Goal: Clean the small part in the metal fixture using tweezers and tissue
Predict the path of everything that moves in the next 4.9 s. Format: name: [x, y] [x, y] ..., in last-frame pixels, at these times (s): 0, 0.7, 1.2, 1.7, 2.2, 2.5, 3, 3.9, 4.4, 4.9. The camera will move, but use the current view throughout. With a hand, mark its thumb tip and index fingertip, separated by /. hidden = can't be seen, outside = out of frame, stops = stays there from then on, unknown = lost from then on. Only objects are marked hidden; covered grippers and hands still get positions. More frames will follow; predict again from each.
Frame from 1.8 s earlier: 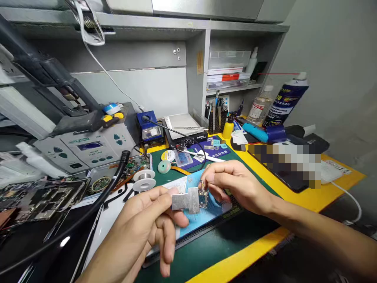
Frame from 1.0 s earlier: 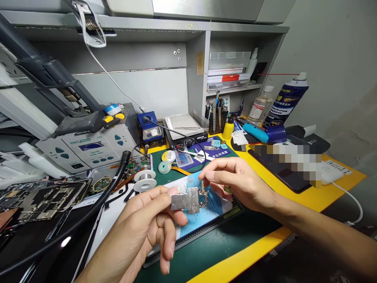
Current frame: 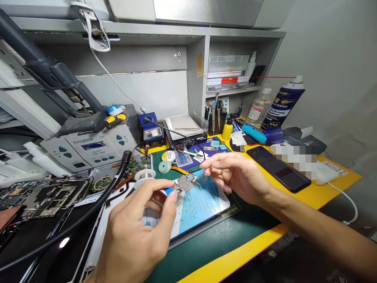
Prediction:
metal fixture with blue tab: [181, 186] [182, 190] [184, 194] [181, 196] [176, 197] hidden hidden hidden hidden hidden
small circuit board: [194, 180] [193, 187] [194, 192] [193, 193] hidden hidden hidden hidden hidden hidden
white tissue with small green spots: [238, 139] [238, 139] [238, 139] [241, 135] [207, 186] [183, 215] [163, 228] [166, 195] [174, 192] [172, 196]
left hand: [177, 196]/[172, 189] [179, 200]/[178, 191] [179, 201]/[179, 195] [179, 201]/[179, 189] [176, 193]/[180, 182] [174, 199]/[175, 207] [155, 192]/[161, 200] [160, 186]/[164, 192] [162, 191]/[166, 193] [153, 189]/[158, 189]
right hand: [214, 166]/[203, 168] [251, 122]/[247, 124] [239, 126]/[242, 120] [239, 124]/[241, 120] [216, 170]/[193, 139] [189, 199]/[168, 160] [188, 205]/[160, 181] [184, 197]/[164, 181] [201, 186]/[181, 174] [193, 167]/[207, 180]

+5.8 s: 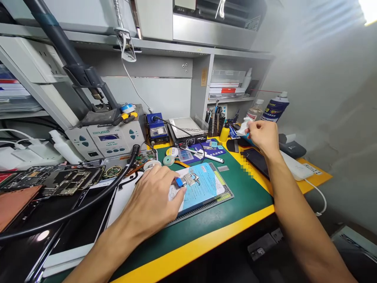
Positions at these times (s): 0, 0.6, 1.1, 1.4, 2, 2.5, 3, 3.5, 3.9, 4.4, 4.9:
metal fixture with blue tab: [186, 180] [188, 176] [183, 166] [184, 167] [185, 163] [179, 161] [181, 162] [180, 162] [178, 163] [174, 160] [178, 163]
small circuit board: [194, 178] [197, 174] [194, 164] [195, 163] [195, 159] [207, 165] [201, 169] [198, 172] [193, 176] stops
white tissue with small green spots: [246, 127] [239, 135] [237, 136] stops
left hand: [183, 186]/[180, 181] [179, 184]/[184, 175] [177, 176]/[176, 167] [180, 177]/[177, 169] [178, 167]/[170, 156] [173, 172]/[164, 153] [177, 170]/[166, 155] [176, 170]/[165, 155] [174, 172]/[164, 157] [169, 168]/[160, 153] [175, 170]/[164, 159]
right hand: [247, 124]/[246, 132] [243, 134]/[244, 126] [210, 163]/[214, 170] [197, 173]/[203, 180] [196, 169]/[200, 172] [213, 173]/[216, 177] [207, 175]/[213, 177] [206, 170]/[209, 177] [201, 170]/[209, 172] [208, 147]/[211, 151] [220, 149]/[226, 155]

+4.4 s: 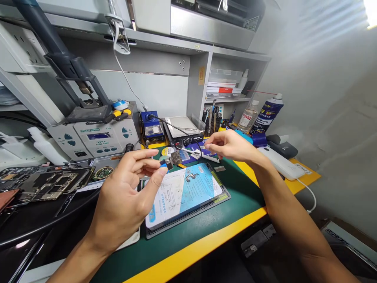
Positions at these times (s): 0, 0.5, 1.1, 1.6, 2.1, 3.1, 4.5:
metal fixture with blue tab: [172, 161] [175, 165] [151, 149] [147, 148] [160, 157] [171, 177] [173, 174]
metal tweezers: [188, 129] [188, 129] [188, 129] [188, 129] [189, 128] [207, 92] [196, 153]
left hand: [167, 169]/[156, 154] [173, 171]/[161, 159] [148, 154]/[138, 145] [138, 153]/[141, 153] [153, 157]/[155, 158] [173, 175]/[170, 176] [172, 174]/[167, 177]
right hand: [206, 147]/[209, 151] [217, 149]/[223, 155] [214, 145]/[215, 151] [202, 127]/[204, 125] [191, 128]/[192, 123] [205, 101]/[208, 106] [195, 155]/[197, 152]

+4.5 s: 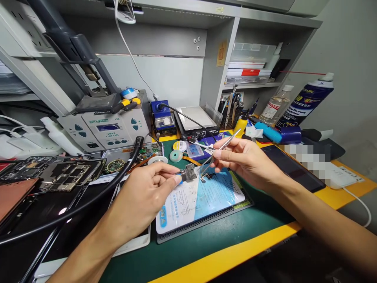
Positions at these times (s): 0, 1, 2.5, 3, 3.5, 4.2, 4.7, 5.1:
metal tweezers: [219, 153] [219, 154] hidden outside outside outside outside outside
right hand: [214, 154]/[216, 149] [214, 149]/[217, 153] outside unknown

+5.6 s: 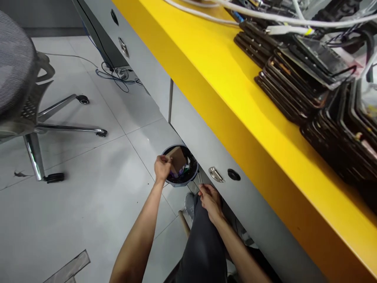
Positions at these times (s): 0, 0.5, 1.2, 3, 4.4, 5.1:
metal tweezers: [200, 181] [198, 185] [197, 181] [204, 220] hidden hidden
brown cardboard piece: [177, 160] [183, 169] [183, 169] [183, 169] hidden hidden
left hand: [169, 158]/[165, 156] [177, 165]/[172, 163] [175, 157]/[173, 157] unknown
right hand: [199, 185]/[198, 187] [196, 188]/[196, 187] [197, 182]/[195, 187] [205, 220]/[205, 234] unknown

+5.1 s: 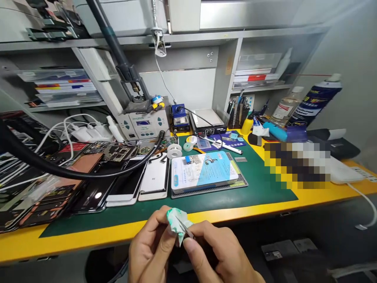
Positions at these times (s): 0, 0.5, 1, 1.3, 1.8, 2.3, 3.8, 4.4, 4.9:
metal tweezers: [187, 230] [229, 213] [206, 218] [203, 224] [202, 227] [213, 221] [219, 221] [216, 232] [215, 237]
crumpled green-stained tissue: [178, 222] [164, 203] [184, 210] [186, 212] [186, 204] [182, 193] [174, 190] [199, 204] [197, 208]
left hand: [174, 228]/[173, 217] [157, 210]/[147, 214] [180, 216]/[184, 210] [184, 219]/[187, 217] [187, 208]/[185, 206] [175, 200]/[175, 198] [173, 196]/[171, 198] [200, 209]/[200, 216] [198, 211]/[197, 215]
right hand: [186, 244]/[179, 242] [230, 218]/[223, 238] [206, 229]/[202, 238] [200, 235]/[198, 240] [200, 231]/[194, 225] [211, 226]/[208, 223] [217, 213]/[220, 238] [211, 214]/[211, 239] [212, 219]/[210, 243]

